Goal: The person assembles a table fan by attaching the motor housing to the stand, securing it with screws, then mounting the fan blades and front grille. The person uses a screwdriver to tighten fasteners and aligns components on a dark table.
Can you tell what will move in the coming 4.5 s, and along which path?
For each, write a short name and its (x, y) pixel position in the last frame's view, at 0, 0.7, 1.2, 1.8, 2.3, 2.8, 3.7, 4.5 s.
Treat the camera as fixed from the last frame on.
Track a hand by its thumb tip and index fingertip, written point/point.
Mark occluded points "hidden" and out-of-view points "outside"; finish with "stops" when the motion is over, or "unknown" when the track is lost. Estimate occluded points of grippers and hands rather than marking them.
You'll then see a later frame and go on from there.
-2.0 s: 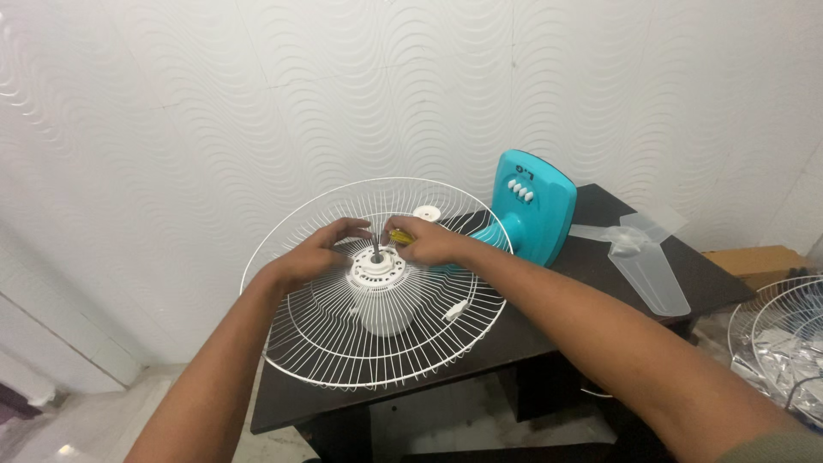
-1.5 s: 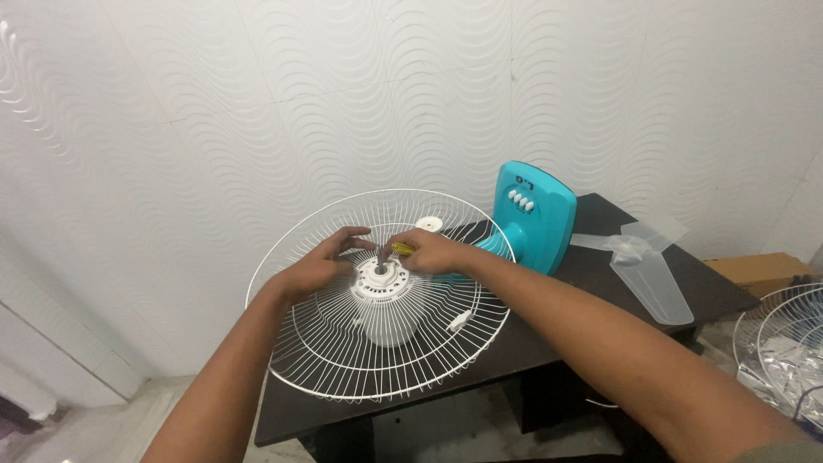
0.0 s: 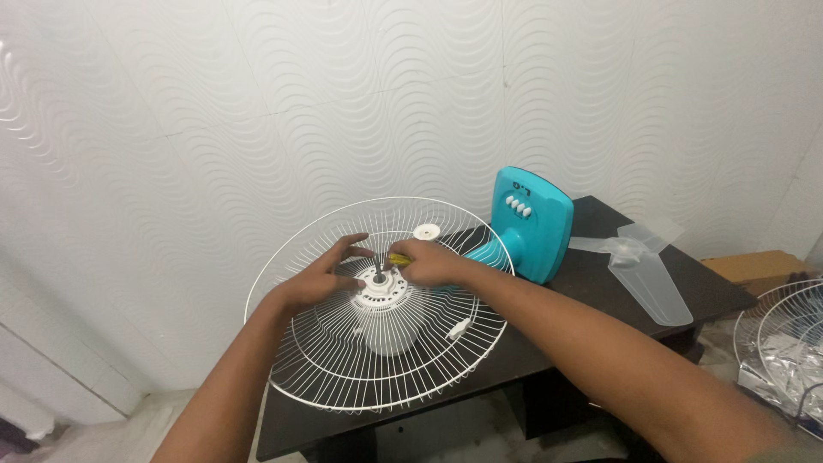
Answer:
left hand: (364, 290)/(366, 234) (375, 295)/(364, 230) (382, 301)/(363, 233) (377, 293)/(365, 236) (373, 295)/(360, 229) (369, 295)/(356, 229) (382, 297)/(361, 236) (372, 300)/(361, 230)
right hand: (407, 274)/(392, 265) (405, 281)/(383, 263) (406, 281)/(373, 262) (407, 281)/(382, 256) (403, 281)/(391, 263) (400, 277)/(384, 257) (395, 280)/(386, 259) (396, 272)/(392, 258)

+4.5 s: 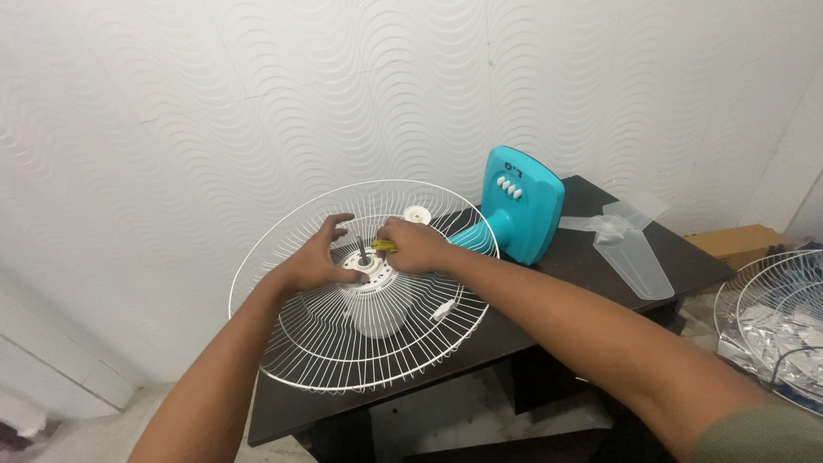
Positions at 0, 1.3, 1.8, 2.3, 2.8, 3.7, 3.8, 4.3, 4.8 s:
yellow-handled screwdriver: (385, 246) (412, 208) (419, 232) (525, 145) (616, 260) (425, 217) (414, 224) (416, 212) (416, 244)
translucent three-blade fan propeller: (611, 229) (611, 229) (611, 229) (611, 229) (606, 241) (355, 220) (356, 229) (346, 213) (348, 238)
left hand: (361, 287)/(349, 217) (351, 283)/(353, 225) (352, 289)/(357, 234) (349, 292)/(354, 247) (346, 293)/(344, 268) (252, 224)/(277, 229) (211, 224)/(256, 231) (200, 236)/(264, 246) (225, 248)/(268, 260)
right hand: (385, 259)/(380, 245) (414, 228)/(399, 211) (419, 244)/(405, 227) (506, 140)/(524, 156) (593, 274)/(629, 245) (407, 242)/(388, 216) (400, 252)/(385, 224) (406, 245)/(391, 211) (400, 273)/(384, 231)

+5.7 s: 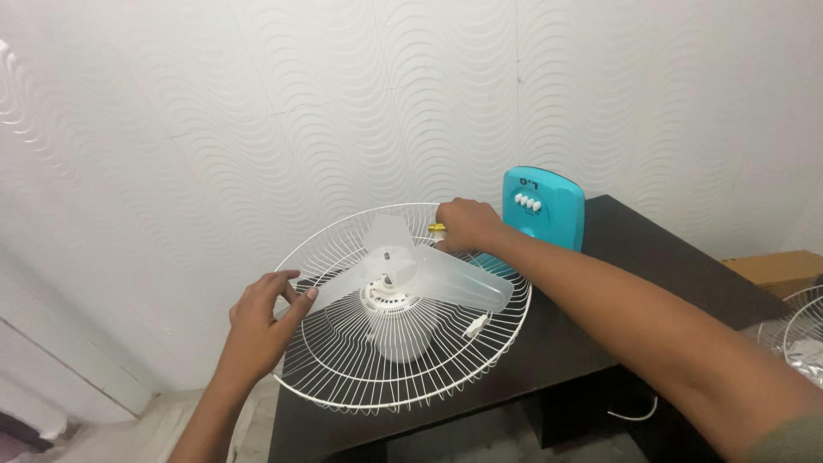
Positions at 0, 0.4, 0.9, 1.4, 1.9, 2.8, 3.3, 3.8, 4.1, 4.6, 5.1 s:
yellow-handled screwdriver: (437, 228) (399, 215) (396, 238) (393, 233) (387, 241) (377, 245) (379, 235) (379, 229) (379, 238) (384, 240) (383, 225)
round white blade cap: (403, 232) (387, 231) (380, 255) (381, 257) (376, 257) (379, 261) (380, 256) (383, 260) (384, 260) (384, 260) (383, 252)
left hand: (314, 289)/(297, 296) (361, 282)/(342, 251) (399, 292)/(370, 242) (397, 291)/(377, 242) (395, 289)/(379, 243) (395, 293)/(380, 250) (392, 292)/(375, 247) (397, 290)/(380, 249) (396, 291)/(385, 259) (394, 292)/(376, 242) (394, 294)/(376, 240)
right hand: (441, 245)/(445, 228) (386, 244)/(384, 227) (385, 260)/(390, 240) (383, 260)/(391, 244) (380, 259)/(386, 243) (402, 254)/(378, 243) (389, 258)/(381, 238) (360, 248)/(359, 244) (360, 261)/(369, 249) (384, 261)/(368, 242) (376, 258)/(377, 233)

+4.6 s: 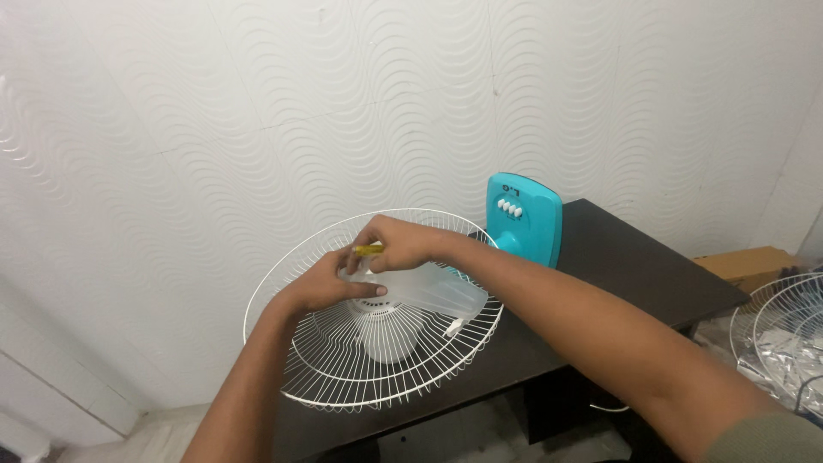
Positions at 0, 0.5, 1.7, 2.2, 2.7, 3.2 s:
yellow-handled screwdriver: (368, 250) (367, 235) (361, 244) (367, 253) (603, 286) (584, 276)
left hand: (379, 300)/(361, 253) (378, 302)/(361, 250) (369, 299)/(355, 252) (369, 303)/(355, 257) (387, 302)/(361, 250) (347, 259)/(331, 230)
right hand: (368, 270)/(352, 252) (361, 267)/(361, 243) (353, 270)/(371, 249) (359, 275)/(353, 254) (596, 268)/(604, 280) (585, 276)/(574, 257)

